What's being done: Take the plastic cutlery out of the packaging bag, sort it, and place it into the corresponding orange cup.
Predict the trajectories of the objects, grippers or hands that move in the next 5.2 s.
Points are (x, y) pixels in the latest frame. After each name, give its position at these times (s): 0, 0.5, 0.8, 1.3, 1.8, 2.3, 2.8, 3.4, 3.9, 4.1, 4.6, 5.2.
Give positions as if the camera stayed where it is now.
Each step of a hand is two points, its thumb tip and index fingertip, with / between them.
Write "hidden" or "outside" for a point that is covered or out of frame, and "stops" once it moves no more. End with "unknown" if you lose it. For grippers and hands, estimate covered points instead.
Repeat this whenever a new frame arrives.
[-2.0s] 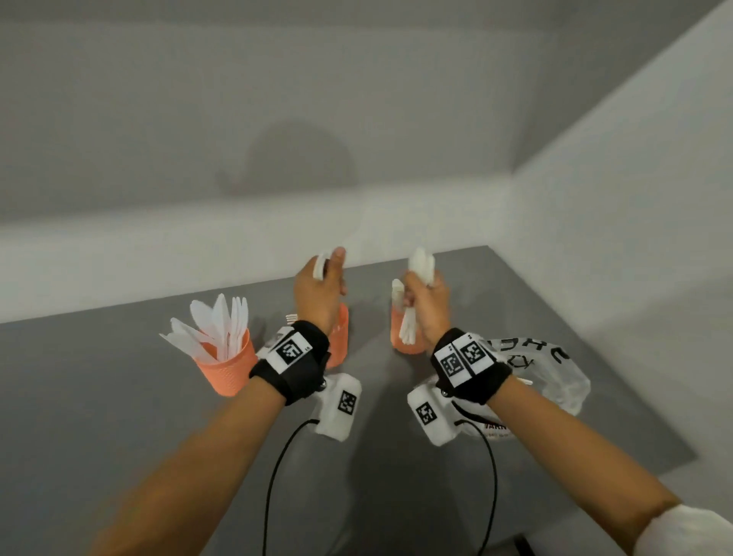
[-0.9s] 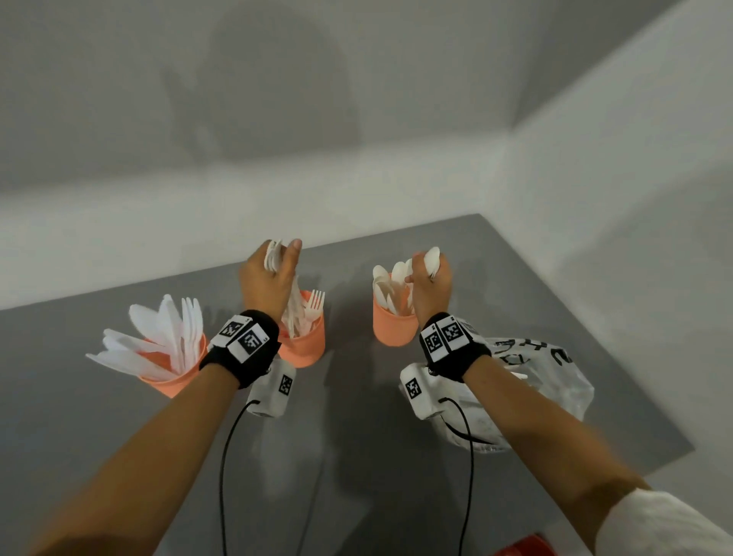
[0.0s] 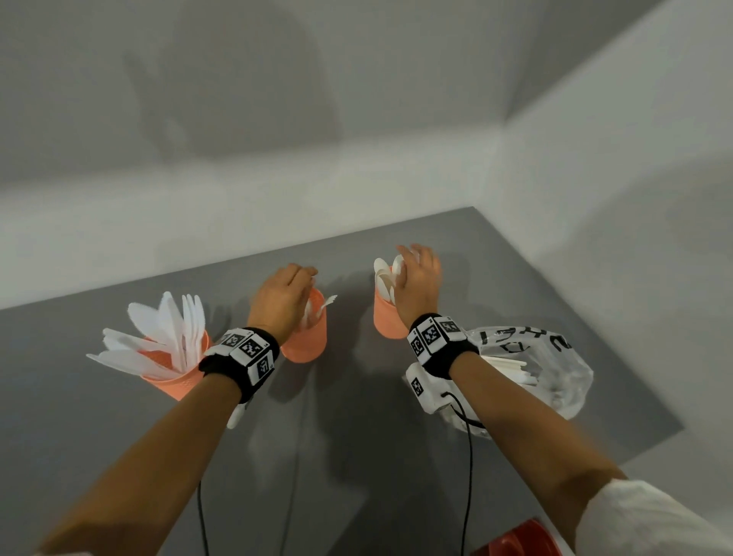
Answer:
translucent printed plastic bag: (529, 373) (529, 373) (529, 373) (497, 381) (500, 394) (507, 398) (504, 400) (508, 415) stops
bunch of mixed white cutlery: hidden hidden hidden (470, 370) (444, 363) (456, 361) (473, 352) (479, 306) (365, 320) (337, 334) (257, 382) (295, 348)
left hand: (315, 289)/(314, 282) (326, 294)/(300, 254) (392, 304)/(395, 266) (462, 376)/(459, 358) (437, 372)/(440, 346) (433, 366)/(434, 341) (432, 357)/(427, 335) (408, 330)/(430, 347) (351, 368)/(364, 372) (331, 355)/(329, 335) (255, 330)/(286, 359) (250, 337)/(268, 341)
right hand: (406, 265)/(402, 247) (374, 264)/(400, 240) (463, 301)/(461, 320) (473, 391)/(464, 358) (446, 379)/(449, 358) (452, 377)/(450, 358) (472, 375)/(460, 358) (460, 274)/(465, 274) (333, 322)/(346, 334) (313, 342)/(309, 351) (238, 387)/(235, 408) (275, 359)/(264, 361)

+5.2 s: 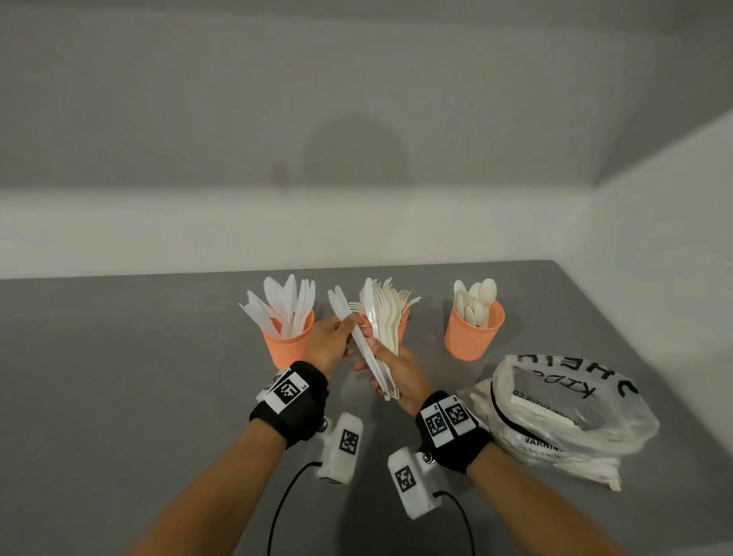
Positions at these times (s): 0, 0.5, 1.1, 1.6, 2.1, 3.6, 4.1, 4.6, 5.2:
bunch of mixed white cutlery: (386, 330) (388, 335) (387, 330) (387, 330) (390, 332) (410, 340) (423, 331) (426, 345) hidden
few white plastic knives: (360, 340) (338, 329) (280, 297) (270, 264) (290, 292) hidden hidden hidden hidden
bunch of white plastic forks: hidden hidden hidden hidden hidden (386, 342) (391, 342) (409, 342) (363, 254)
white plastic spoon: hidden hidden hidden hidden hidden (422, 329) (436, 329) (435, 338) (492, 323)
left hand: (353, 314)/(365, 321) (360, 304)/(361, 312) (287, 272)/(296, 292) (280, 246)/(287, 275) (303, 283)/(309, 295) (389, 315)/(407, 335) (387, 320)/(409, 327) (414, 323)/(432, 343) (372, 253)/(374, 256)
right hand: (370, 334)/(359, 336) (371, 336)/(369, 342) (371, 330)/(370, 349) (387, 317)/(372, 341) (393, 319)/(375, 343) (417, 330)/(399, 353) (429, 334)/(418, 344) (427, 335)/(417, 362) (491, 316)/(475, 323)

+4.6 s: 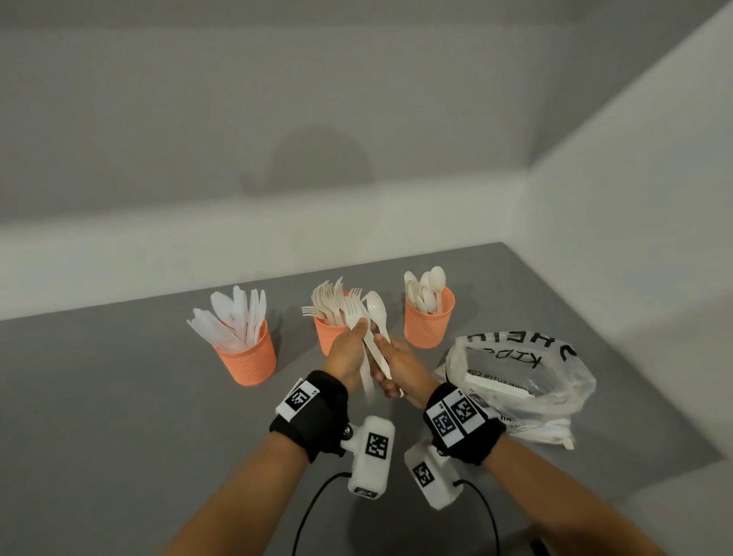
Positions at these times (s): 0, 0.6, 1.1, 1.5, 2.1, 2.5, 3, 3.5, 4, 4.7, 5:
translucent printed plastic bag: (518, 384) (518, 384) (518, 384) (518, 384) (518, 384) (518, 384) (518, 384) (549, 402) (555, 405) (525, 397) (531, 403)
bunch of white plastic forks: (360, 338) (305, 258) (339, 296) (345, 298) hidden hidden hidden hidden hidden hidden hidden
white plastic spoon: (383, 330) (435, 308) (472, 279) (477, 257) (455, 278) (446, 274) hidden hidden hidden hidden hidden
bunch of mixed white cutlery: hidden hidden hidden hidden hidden hidden hidden hidden (461, 388) (453, 373) (463, 385)
left hand: (363, 319)/(383, 335) (314, 255)/(316, 258) (341, 304)/(332, 272) (356, 299)/(355, 298) (366, 307)/(347, 284) (352, 316)/(344, 284) (422, 366)/(428, 344) (470, 386)/(472, 366) (454, 395)/(466, 360) (429, 376)/(431, 344) (442, 374)/(441, 344)
right hand: (375, 329)/(368, 356) (433, 302)/(419, 311) (469, 283)/(465, 270) (475, 258)/(480, 242) (469, 253)/(469, 245) (458, 254)/(451, 246) (449, 292)/(455, 266) (502, 339)/(497, 347) (466, 412)/(461, 387) (462, 395)/(459, 373) (476, 399)/(473, 386)

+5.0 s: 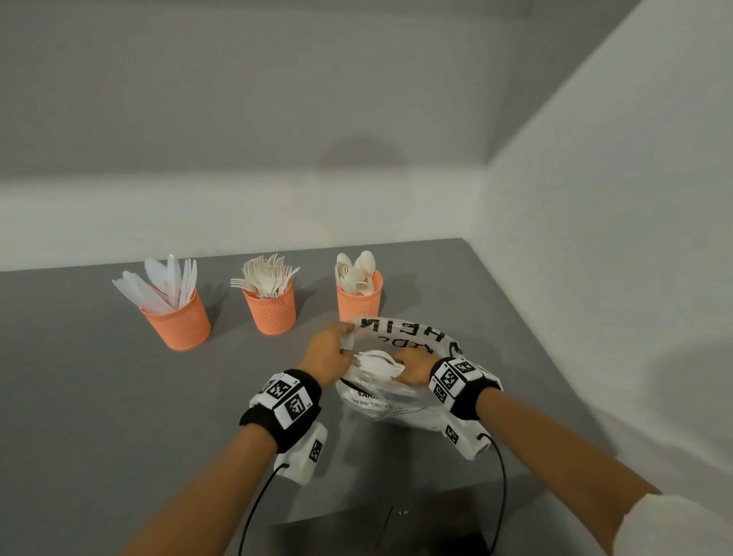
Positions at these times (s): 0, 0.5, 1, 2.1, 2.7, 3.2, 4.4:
translucent printed plastic bag: (401, 376) (396, 392) (403, 388) (417, 373) (401, 369) (435, 388) (435, 388)
bunch of mixed white cutlery: (380, 366) (377, 379) (385, 370) (400, 342) (432, 300) (327, 289) (239, 313)
left hand: (345, 349)/(353, 322) (350, 363)/(353, 337) (351, 356)/(355, 329) (363, 340)/(371, 318) (362, 324)/(366, 316) (288, 322)/(319, 330) (231, 282)/(238, 294)
right hand: (387, 379)/(392, 368) (380, 406)/(374, 376) (393, 390)/(393, 388) (391, 365)/(391, 345) (401, 287)/(411, 292) (308, 271)/(313, 276) (225, 328)/(220, 327)

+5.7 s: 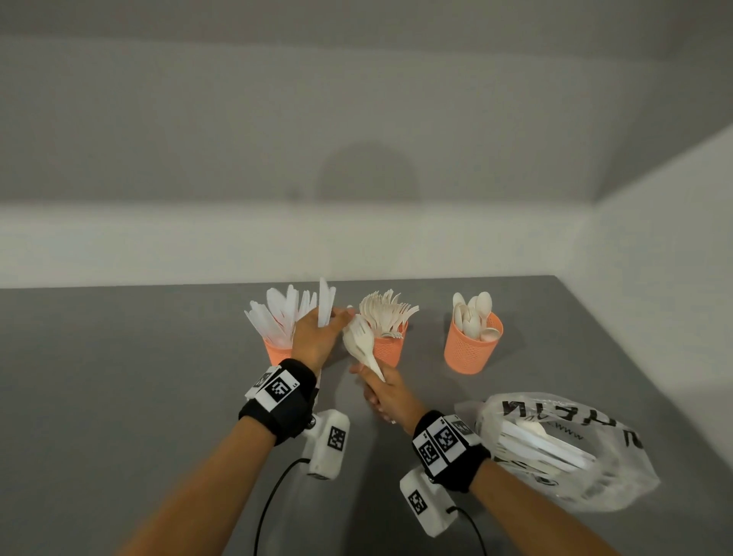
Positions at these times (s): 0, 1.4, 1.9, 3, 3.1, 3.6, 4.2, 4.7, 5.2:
bunch of mixed white cutlery: (369, 358) (392, 363) (394, 363) (389, 382) (387, 381) (397, 378) (392, 366) (401, 359) (408, 365)
few white plastic knives: (324, 315) (294, 306) hidden hidden hidden hidden hidden hidden hidden
left hand: (350, 308)/(350, 318) (308, 285)/(300, 288) (321, 305)/(304, 305) (403, 348)/(398, 358) (396, 347)/(394, 346) (389, 335)/(393, 358) (362, 342)/(375, 343) (348, 334)/(365, 347) (389, 339)/(387, 346)
right hand: (359, 364)/(353, 368) (397, 349)/(379, 371) (399, 350)/(386, 367) (374, 382)/(384, 399) (375, 388)/(375, 394) (389, 362)/(377, 376) (393, 357)/(375, 366) (394, 364)/(384, 370) (403, 366)/(395, 379)

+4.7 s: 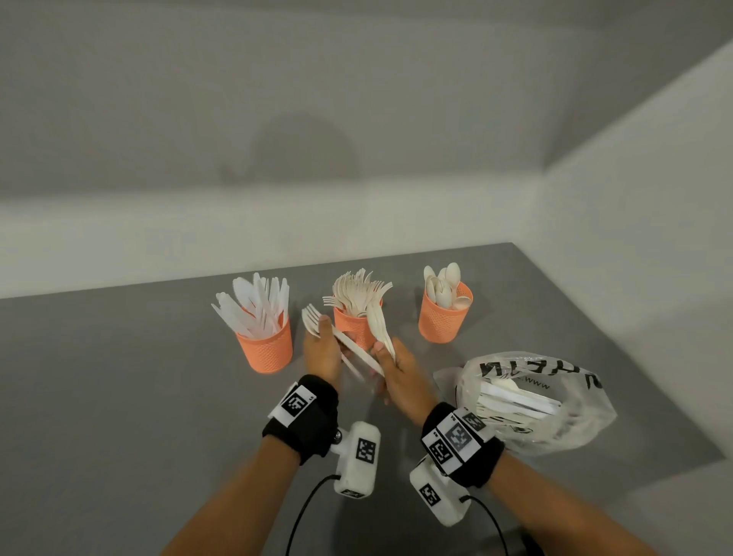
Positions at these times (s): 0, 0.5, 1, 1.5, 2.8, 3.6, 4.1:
translucent printed plastic bag: (533, 401) (533, 401) (533, 401) (533, 401) (533, 401) (516, 392) (525, 384)
bunch of mixed white cutlery: (383, 335) (390, 340) (440, 305) (497, 249) hidden hidden hidden
bunch of white plastic forks: (336, 338) (347, 348) (398, 304) (335, 259) hidden hidden hidden
left hand: (327, 317)/(345, 328) (369, 317)/(367, 324) (415, 265)/(421, 280) (329, 236)/(347, 251) (385, 278)/(360, 271) (481, 391)/(480, 379) (475, 376)/(482, 341)
right hand: (377, 341)/(367, 348) (385, 342)/(378, 355) (423, 295)/(421, 299) (483, 233)/(491, 250) (423, 280)/(444, 260) (507, 409)/(510, 392) (488, 392)/(489, 381)

